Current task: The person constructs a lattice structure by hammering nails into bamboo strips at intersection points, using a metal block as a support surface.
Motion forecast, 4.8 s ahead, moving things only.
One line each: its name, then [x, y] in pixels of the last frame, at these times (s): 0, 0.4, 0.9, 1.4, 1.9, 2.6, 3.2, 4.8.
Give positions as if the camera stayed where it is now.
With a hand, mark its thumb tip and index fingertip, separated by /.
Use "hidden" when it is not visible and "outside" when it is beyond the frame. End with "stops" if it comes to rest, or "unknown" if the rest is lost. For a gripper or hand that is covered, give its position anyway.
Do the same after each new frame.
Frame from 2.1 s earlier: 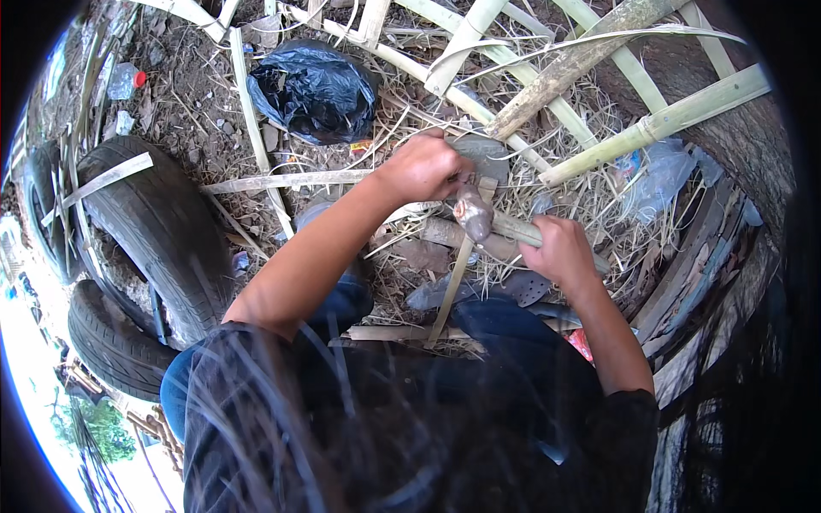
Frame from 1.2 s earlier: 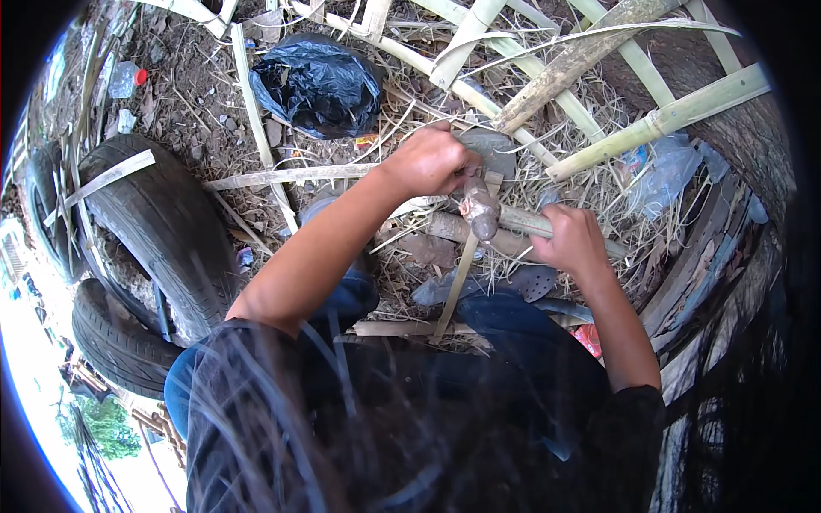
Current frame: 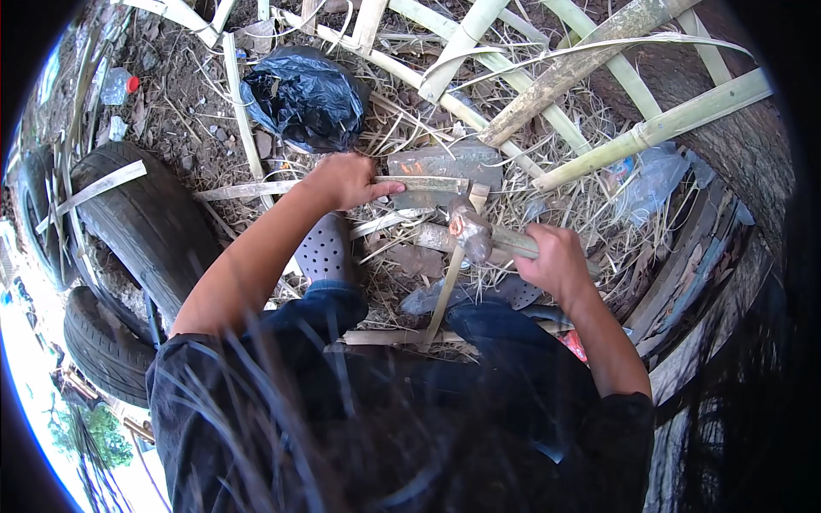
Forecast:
hammer with pale handle: [503, 240] [495, 231] [497, 255] [487, 240] [470, 243] [517, 251] [499, 226] [497, 228]
right hand: [517, 256]/[528, 241] [513, 257]/[523, 244] [516, 264]/[526, 252] [517, 259]/[529, 250] [508, 263]/[518, 258] [528, 263]/[540, 250] [519, 239]/[530, 229] [522, 247]/[534, 235]

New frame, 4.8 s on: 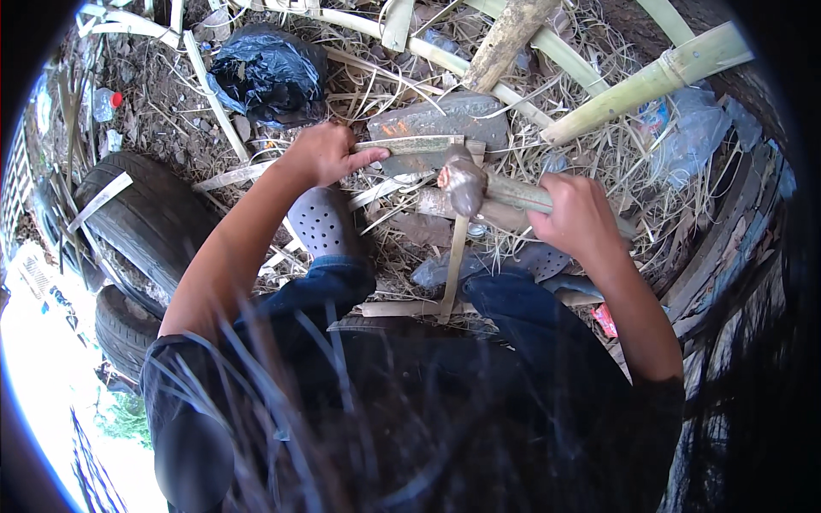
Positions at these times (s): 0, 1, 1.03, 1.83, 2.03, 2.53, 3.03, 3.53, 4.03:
hammer with pale handle: [505, 191] [543, 209] [545, 203] [529, 169] [524, 198] [528, 218] [536, 209] [537, 219] [608, 280]
long flat bamboo strip: [327, 154] [324, 156] [325, 156] [323, 154] [324, 157] [325, 155] [326, 156] [327, 155] [319, 231]
left hand: [385, 157]/[331, 167] [387, 156]/[335, 164] [387, 156]/[335, 164] [387, 158]/[334, 165] [387, 158]/[332, 166] [385, 157]/[333, 164] [385, 157]/[332, 166] [386, 154]/[332, 161] [375, 255]/[336, 232]
right hand: [536, 212]/[550, 198] [546, 223]/[558, 214] [547, 217]/[558, 208] [538, 182]/[544, 173] [536, 198]/[544, 186] [539, 219]/[550, 207] [540, 210]/[547, 194] [549, 221]/[558, 209] [619, 290]/[629, 275]

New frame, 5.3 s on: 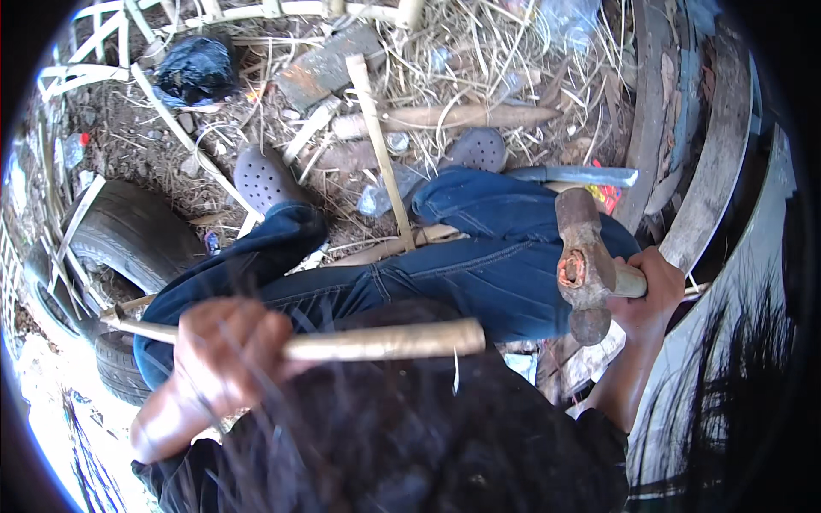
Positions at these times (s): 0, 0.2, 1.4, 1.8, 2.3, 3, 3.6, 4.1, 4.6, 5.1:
hammer with pale handle: [616, 276] [592, 219] [456, 59] [421, 80] [411, 63] [408, 75] [416, 86] [421, 93] [415, 95] [450, 75]
long flat bamboo strip: [276, 346] [228, 213] [248, 113] [251, 111] [251, 114] [253, 111] stops
left hand: [319, 347]/[268, 336] [285, 211]/[256, 209] [302, 88]/[272, 108] [308, 84]/[279, 107] [311, 84]/[280, 109] [313, 82]/[282, 108] [309, 87]/[278, 113] stops
right hand: [615, 262]/[633, 274] [587, 217]/[608, 218] [450, 78]/[459, 80] [434, 92]/[439, 80] [431, 76]/[438, 66] [425, 79]/[434, 66] [436, 89]/[441, 76] [427, 92]/[433, 77] [436, 97]/[442, 86] [456, 78]/[456, 71]

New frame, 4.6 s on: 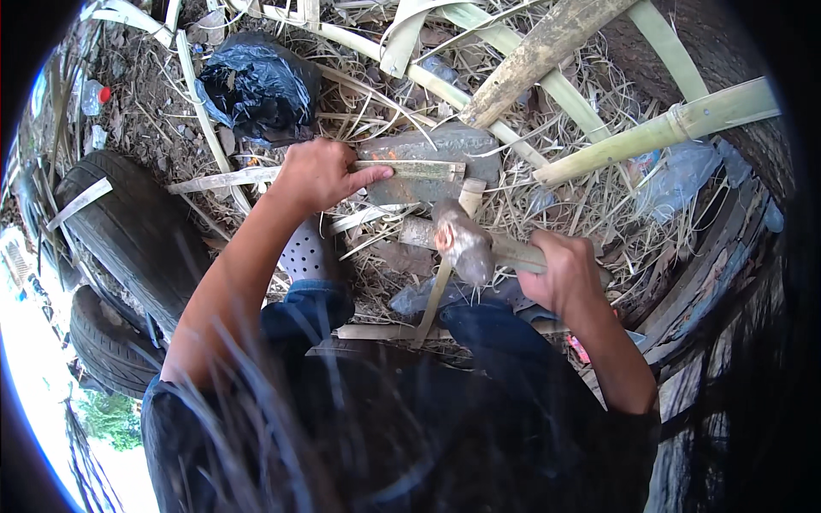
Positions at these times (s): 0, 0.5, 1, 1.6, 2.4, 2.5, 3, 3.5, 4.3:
hammer with pale handle: [503, 250] [544, 238] [605, 260] [517, 195] [509, 191] [516, 190] [522, 184] [520, 179] [511, 179]
long flat bamboo strip: [317, 171] [315, 172] [318, 203] [317, 181] [321, 178] [322, 177] [324, 173] [324, 174] [318, 177]
left hand: [387, 175]/[334, 177] [385, 175]/[334, 178] [369, 215]/[335, 203] [408, 189]/[360, 176] [409, 190]/[342, 173] [413, 192]/[340, 172] [414, 190]/[342, 165] [411, 192]/[342, 166] [431, 201]/[435, 175]
right hand: [523, 265]/[534, 254] [548, 243]/[552, 238] [589, 275]/[592, 272] [478, 203]/[480, 215] [469, 195]/[472, 202] [472, 197]/[473, 203] [475, 190]/[482, 207] [471, 195]/[493, 212] [465, 195]/[479, 204]

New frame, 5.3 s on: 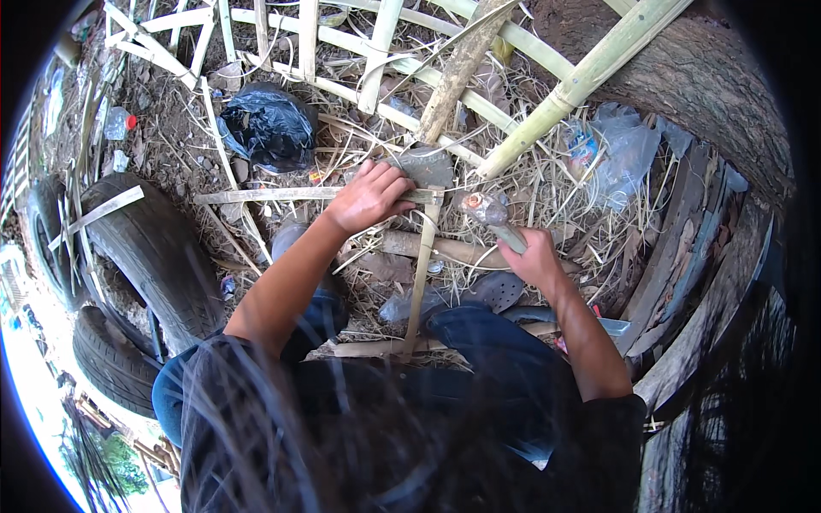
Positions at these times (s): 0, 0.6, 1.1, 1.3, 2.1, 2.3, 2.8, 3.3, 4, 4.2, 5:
hammer with pale handle: [505, 231] [498, 234] [494, 235] [495, 240] [483, 237] [490, 254] [509, 242] [504, 261] [519, 215] [497, 235] [501, 218]
right hand: [501, 244]/[505, 240] [498, 246]/[504, 237] [500, 248]/[508, 234] [502, 246]/[511, 235] [500, 251]/[507, 236] [505, 257]/[511, 242] [508, 248]/[518, 243] [502, 263]/[511, 254] [505, 225]/[509, 218] [503, 238]/[512, 236] [508, 223]/[509, 216]

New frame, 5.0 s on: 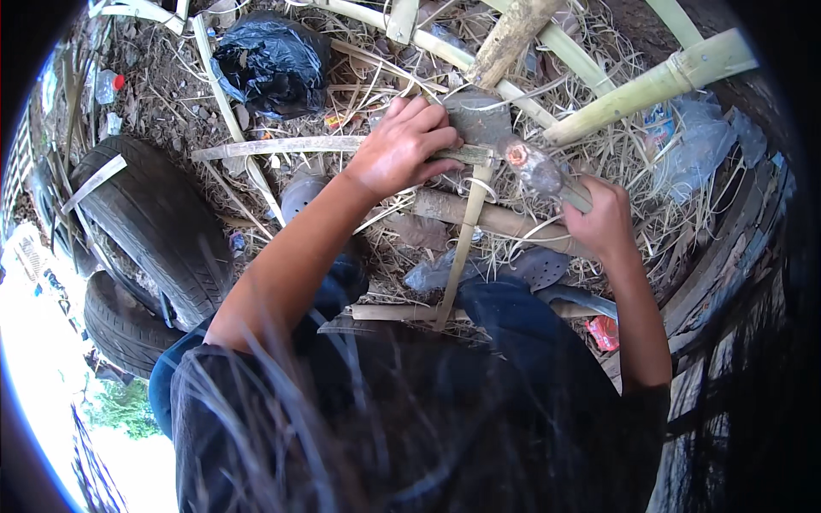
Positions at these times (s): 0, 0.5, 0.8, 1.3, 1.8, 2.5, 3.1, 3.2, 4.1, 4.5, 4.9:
hammer with pale handle: [564, 187] [567, 192] [578, 207] [573, 209] [557, 187] [573, 195] [568, 210] [564, 200] [632, 221] [624, 222] [625, 222]
left hand: [455, 166]/[453, 144] [457, 169]/[459, 144] [459, 163]/[460, 139] [455, 162]/[456, 137] [457, 162]/[452, 135] [459, 162]/[452, 135] [457, 162]/[451, 136] [457, 162]/[450, 136] [448, 156]/[451, 130] [479, 170]/[473, 134] [484, 163]/[482, 129]
right hand: [572, 195]/[574, 187] [565, 203]/[582, 201] [567, 197]/[580, 193] [567, 201]/[578, 196] [569, 205]/[578, 201] [581, 205]/[589, 199] [572, 206]/[582, 200] [572, 204]/[582, 198] [637, 248]/[644, 245] [625, 243]/[634, 235] [619, 247]/[642, 228]

